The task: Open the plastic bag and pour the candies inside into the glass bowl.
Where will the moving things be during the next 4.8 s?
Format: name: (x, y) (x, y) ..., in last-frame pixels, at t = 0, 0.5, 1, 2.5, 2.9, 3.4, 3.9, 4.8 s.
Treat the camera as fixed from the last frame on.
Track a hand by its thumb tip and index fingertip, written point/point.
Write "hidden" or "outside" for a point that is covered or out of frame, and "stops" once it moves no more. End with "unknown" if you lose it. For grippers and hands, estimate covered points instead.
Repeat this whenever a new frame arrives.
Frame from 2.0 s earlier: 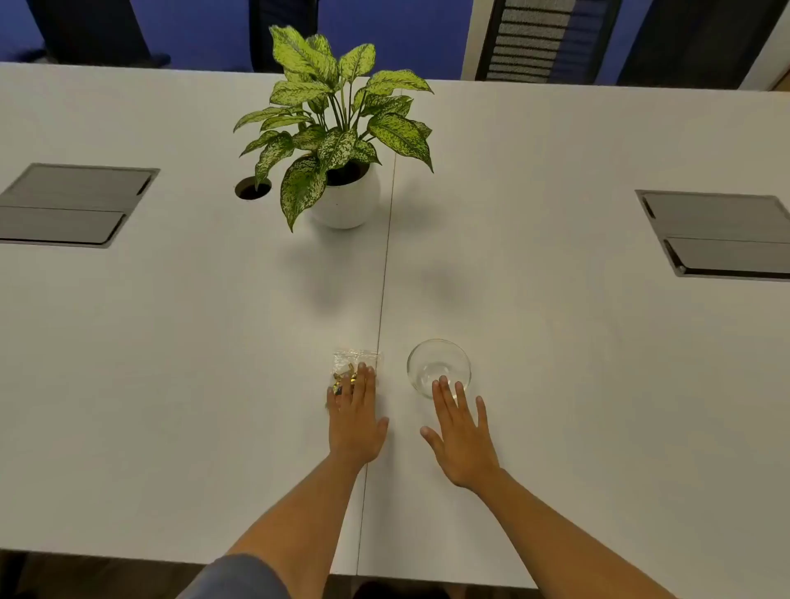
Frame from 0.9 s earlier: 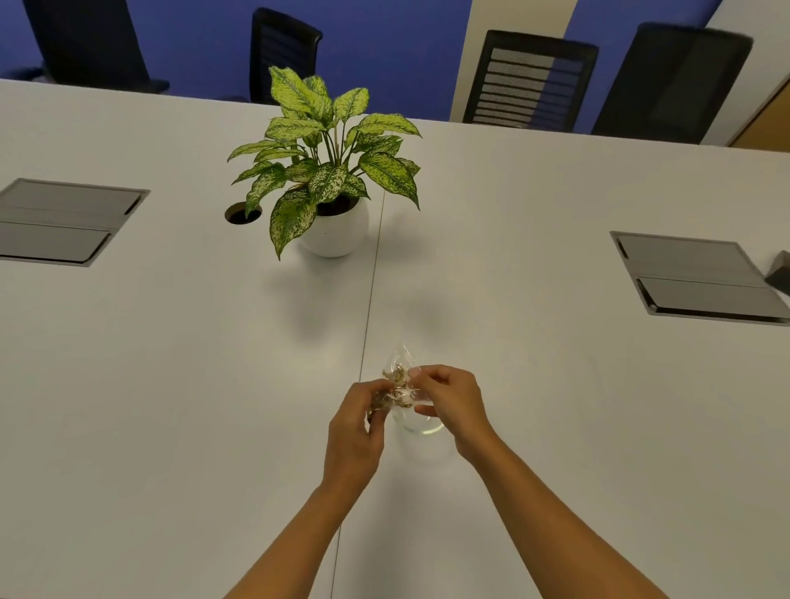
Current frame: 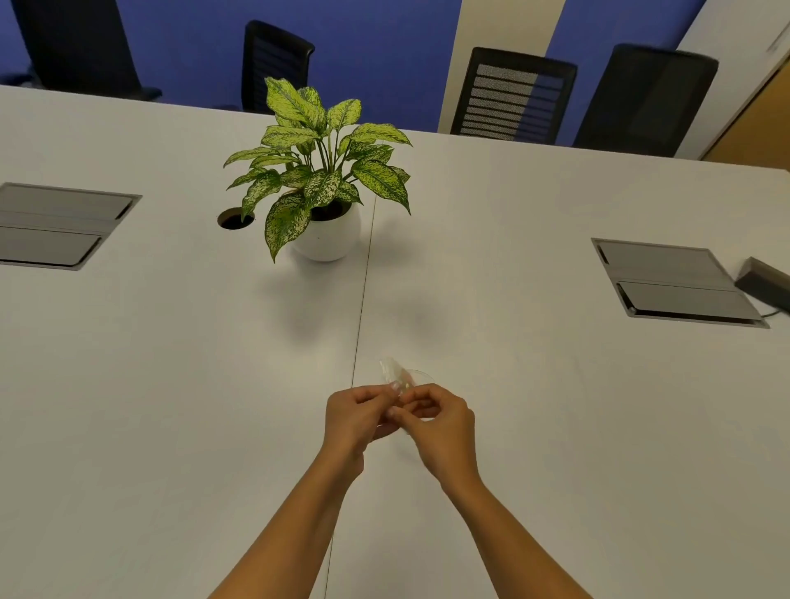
transparent plastic bag: (399, 387) (395, 390) (396, 406) (421, 408) (432, 418) (421, 408) (408, 370) (393, 382)
gold and orange wrapped candies: (398, 421) (400, 429) (402, 437) (419, 407) (432, 424) (424, 415) (409, 383) (386, 388)
left hand: (397, 385)/(401, 393) (395, 378)/(399, 380) (395, 392)/(397, 391) (393, 374)/(403, 393) (408, 391)/(393, 410) (390, 373)/(384, 394) (366, 359)/(399, 379) (379, 374)/(375, 370)
right hand: (388, 405)/(400, 400) (403, 389)/(396, 384) (395, 404)/(395, 399) (453, 384)/(448, 391) (458, 380)/(459, 387) (444, 376)/(447, 381) (428, 344)/(426, 346) (425, 377)/(422, 378)

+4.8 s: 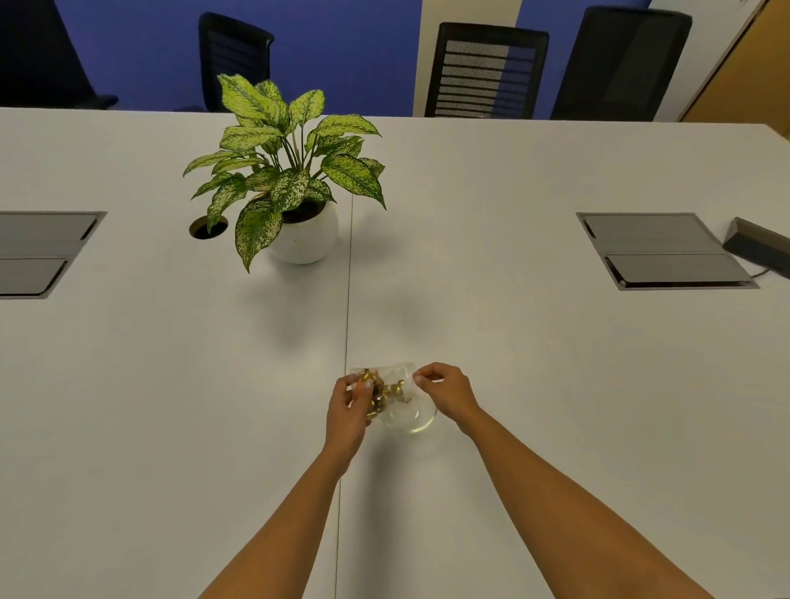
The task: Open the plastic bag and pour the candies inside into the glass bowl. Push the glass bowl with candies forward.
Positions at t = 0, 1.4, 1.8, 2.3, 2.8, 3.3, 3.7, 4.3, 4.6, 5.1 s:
transparent plastic bag: (383, 388) (404, 381) (405, 382) (378, 397) (320, 438) (315, 442) (315, 442) (315, 442) (315, 442) hidden
small glass bowl: (409, 405) (409, 405) (409, 405) (409, 405) (409, 405) (409, 405) (406, 400) (402, 404) (415, 373) (452, 281)
gold and orange wrapped candies: (378, 393) (406, 410) (405, 408) (405, 408) (405, 408) (405, 408) (406, 404) (400, 409) (413, 377) (452, 285)
left hand: (368, 380)/(364, 376) (389, 365)/(386, 364) (388, 367)/(386, 368) (363, 399)/(358, 399) (323, 459)/(307, 461) (358, 452)/(328, 424) (398, 429)/(366, 389) (393, 436)/(375, 384) (403, 401)/(387, 352) (447, 305)/(423, 266)
right hand: (416, 377)/(413, 378) (426, 384)/(424, 385) (428, 383)/(426, 385) (418, 383)/(412, 374) (423, 431)/(420, 413) (421, 436)/(422, 403) (412, 432)/(437, 383) (408, 442)/(433, 394) (421, 411)/(447, 365) (459, 312)/(478, 276)

